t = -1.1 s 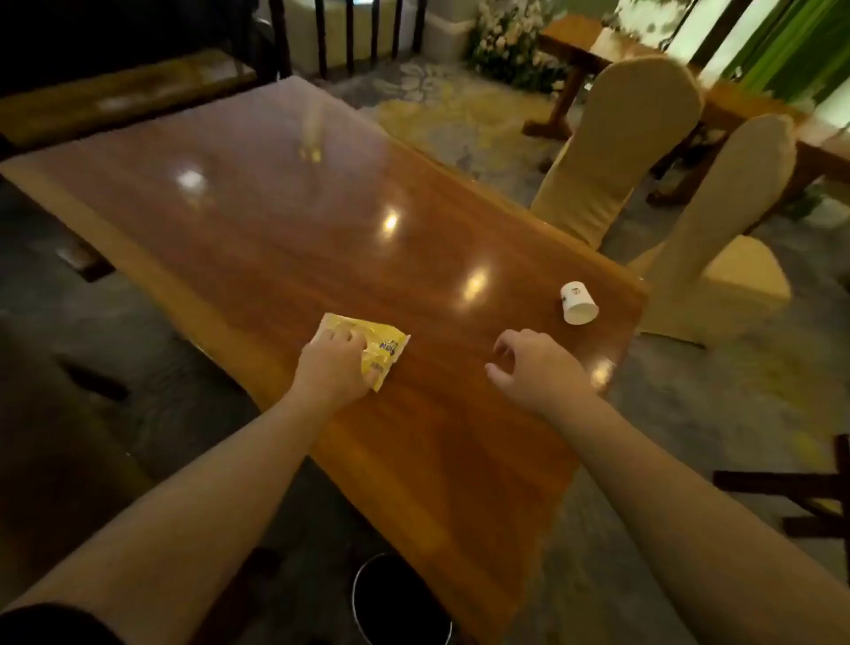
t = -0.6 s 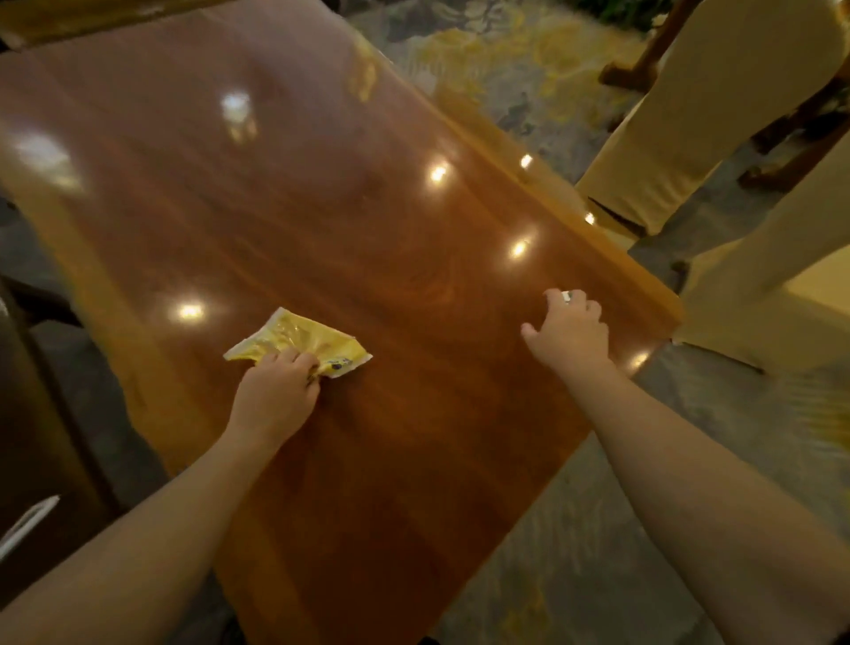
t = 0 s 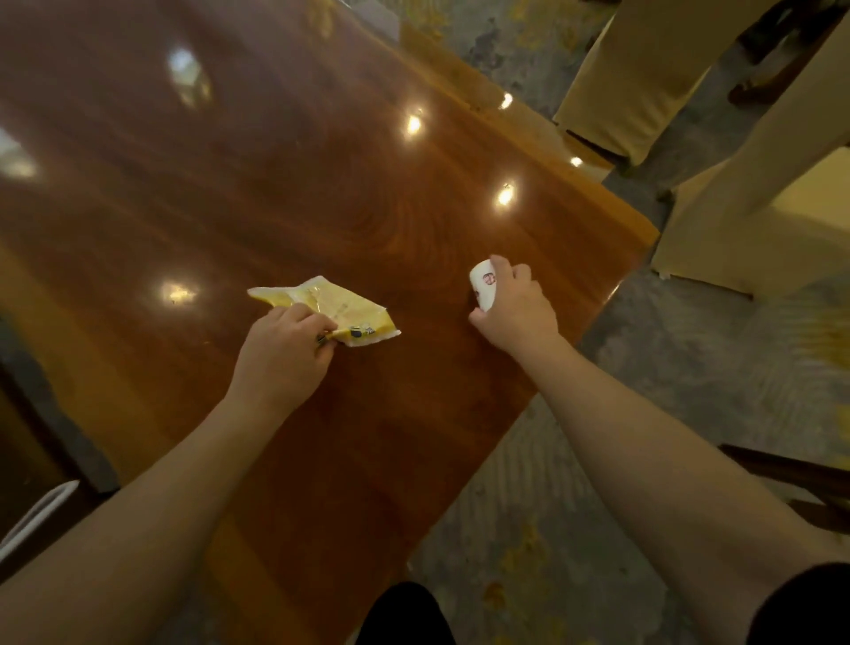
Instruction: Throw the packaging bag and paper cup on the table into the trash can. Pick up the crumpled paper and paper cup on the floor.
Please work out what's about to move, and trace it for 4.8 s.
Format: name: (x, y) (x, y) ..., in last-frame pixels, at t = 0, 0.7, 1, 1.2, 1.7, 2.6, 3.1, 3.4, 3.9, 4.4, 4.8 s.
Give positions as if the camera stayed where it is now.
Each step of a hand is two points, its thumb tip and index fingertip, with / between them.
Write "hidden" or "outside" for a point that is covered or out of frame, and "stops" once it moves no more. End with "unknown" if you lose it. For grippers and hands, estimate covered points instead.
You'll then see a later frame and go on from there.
yellow packaging bag: (327, 311) (163, 434) (88, 552) (133, 586) (248, 563) (329, 549) stops
white paper cup with red logo: (486, 283) (106, 638) outside outside outside hidden hidden hidden hidden hidden hidden
left hand: (329, 342)/(326, 326) outside outside outside outside (245, 623)/(245, 627) outside outside (663, 442)/(646, 431) (676, 314)/(659, 315) (609, 285)/(602, 290)
right hand: (472, 312)/(496, 259) (123, 644)/(162, 557) outside outside outside/(299, 637) outside outside outside (739, 488)/(745, 496) (721, 283)/(724, 287) (660, 256)/(660, 258)

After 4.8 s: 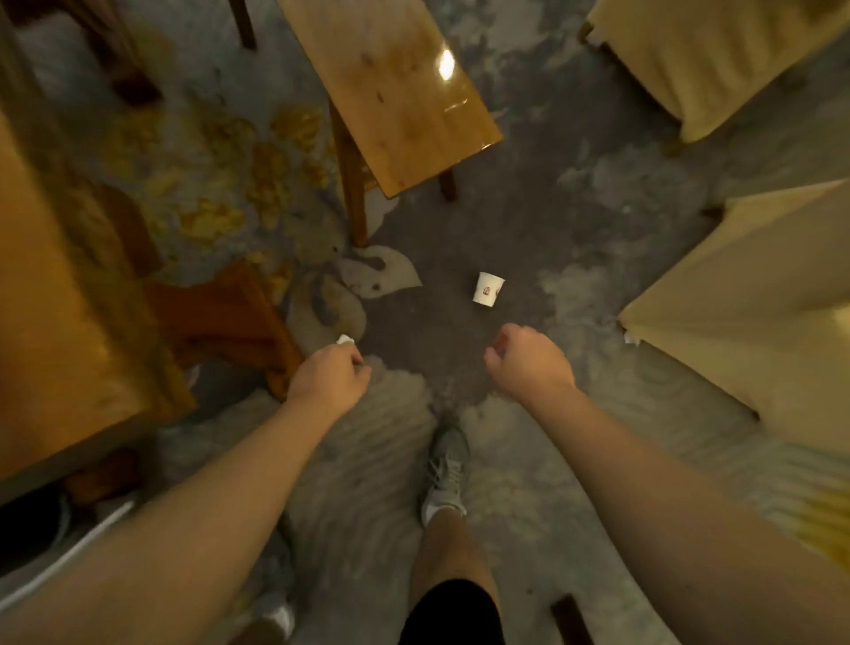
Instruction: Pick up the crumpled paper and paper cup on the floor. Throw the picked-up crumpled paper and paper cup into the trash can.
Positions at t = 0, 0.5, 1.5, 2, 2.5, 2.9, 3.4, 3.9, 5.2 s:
white paper cup with red logo: (487, 289) (487, 289) (485, 287) (452, 318) (475, 357) (194, 642) hidden hidden outside
crumpled white paper: (345, 342) (347, 341) (372, 351) (388, 341) (383, 363) outside hidden hidden outside
left hand: (369, 369)/(362, 369) (355, 340)/(344, 335) (383, 348)/(382, 338) (399, 341)/(395, 328) (395, 368)/(388, 357) outside unknown
right hand: (489, 350)/(499, 350) (482, 318)/(491, 315) (471, 282)/(505, 278) (448, 334)/(464, 313) (468, 388)/(485, 343) outside/(165, 631) unknown

